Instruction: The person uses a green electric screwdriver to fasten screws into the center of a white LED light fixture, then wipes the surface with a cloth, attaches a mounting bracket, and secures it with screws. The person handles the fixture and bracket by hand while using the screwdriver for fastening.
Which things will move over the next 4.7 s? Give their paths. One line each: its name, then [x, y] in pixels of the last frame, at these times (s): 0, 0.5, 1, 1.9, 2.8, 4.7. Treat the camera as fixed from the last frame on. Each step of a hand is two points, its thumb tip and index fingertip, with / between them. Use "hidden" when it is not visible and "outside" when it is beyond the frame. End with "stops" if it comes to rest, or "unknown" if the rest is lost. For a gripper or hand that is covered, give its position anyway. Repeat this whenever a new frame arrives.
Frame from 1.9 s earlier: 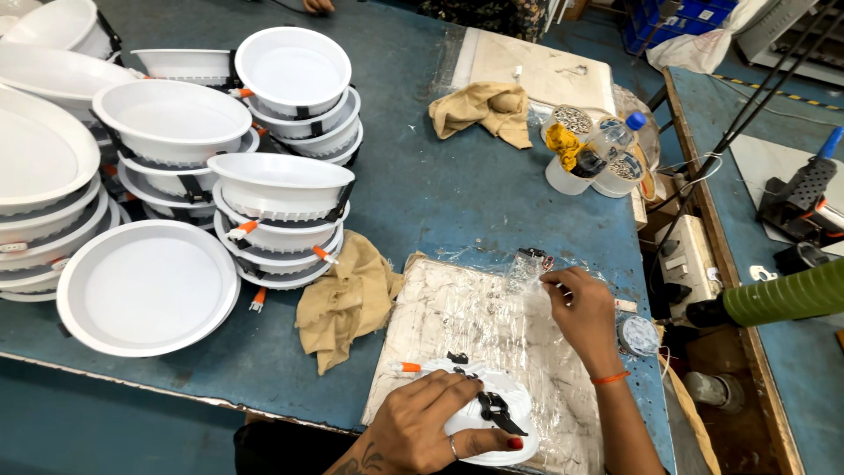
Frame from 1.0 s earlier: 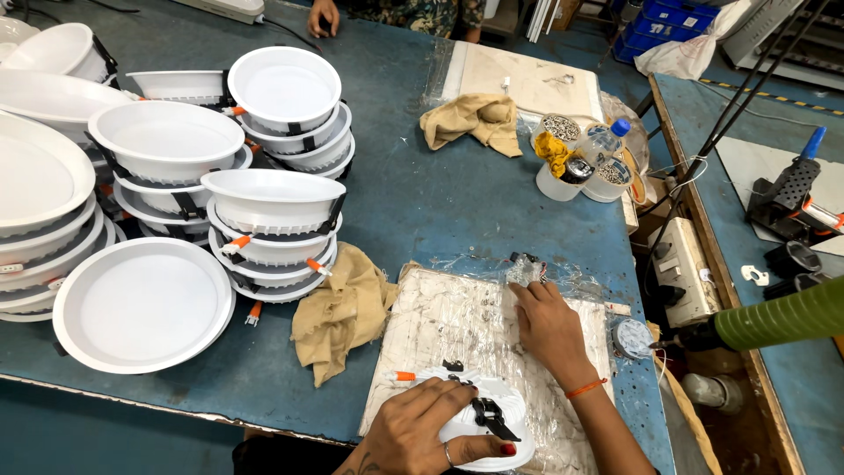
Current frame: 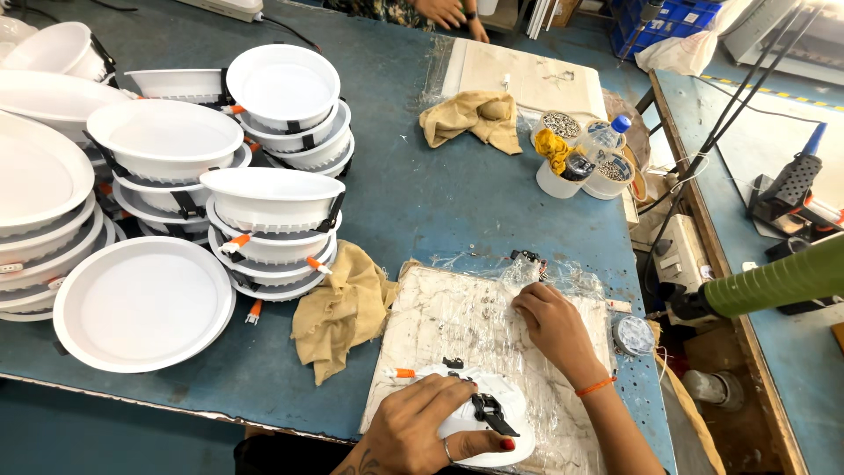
left hand: [502, 447]/[470, 397] [504, 445]/[471, 393] [499, 438]/[469, 387] [490, 437]/[461, 388] [490, 434]/[462, 384] [499, 423]/[515, 405]
right hand: [520, 309]/[516, 304] [522, 325]/[513, 316] [530, 359]/[529, 338] [605, 367]/[610, 351] [626, 352]/[640, 335] [838, 327]/[772, 269]

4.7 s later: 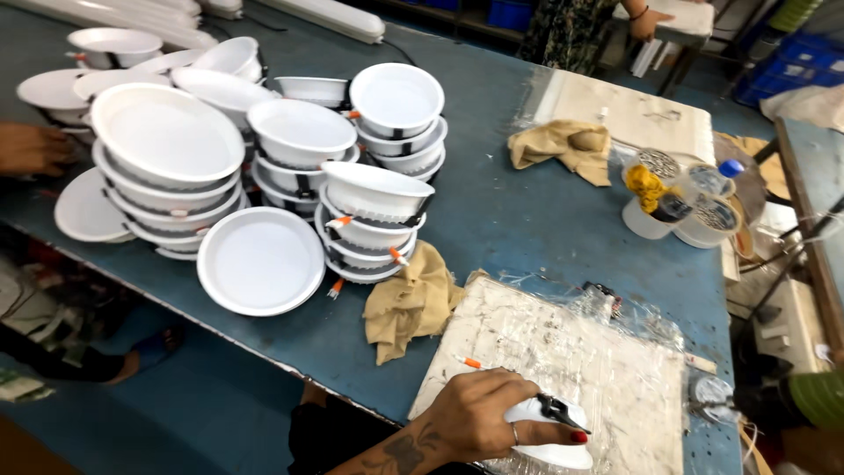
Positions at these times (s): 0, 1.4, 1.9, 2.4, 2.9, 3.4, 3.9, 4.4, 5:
white round LED fixture with black clips: [543, 430] [537, 403] [530, 397] [533, 392] [521, 383] [521, 411] [533, 409] [528, 405] [526, 420]
green electric screwdriver: [807, 398] [773, 410] [785, 441] outside outside stops
left hand: [555, 428]/[575, 413] [522, 401]/[563, 382] [512, 410]/[555, 379] [517, 393]/[516, 332] [502, 385]/[440, 310] [506, 415]/[529, 355] [514, 419]/[539, 341] [519, 394]/[530, 335] [538, 439]/[566, 416]
right hand: outside outside/[728, 371] [843, 451]/[720, 406] outside [551, 413]/[573, 382] [551, 444]/[549, 379] [520, 442]/[547, 374] [547, 391]/[544, 372] [567, 417]/[556, 408]

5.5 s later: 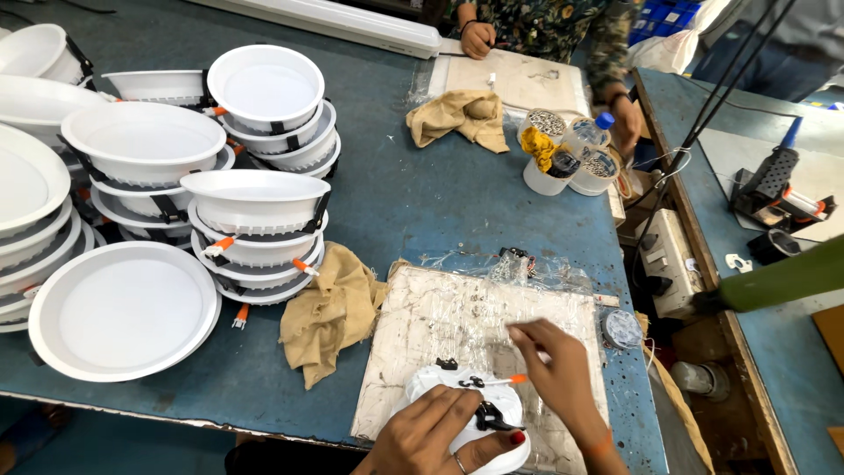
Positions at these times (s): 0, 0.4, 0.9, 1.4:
left hand: [502, 444]/[501, 410] [497, 429]/[468, 392] [476, 422]/[496, 404] [487, 428]/[508, 404]
right hand: [523, 339]/[511, 336] [506, 315]/[501, 311] [529, 357]/[520, 348] [539, 382]/[531, 372]

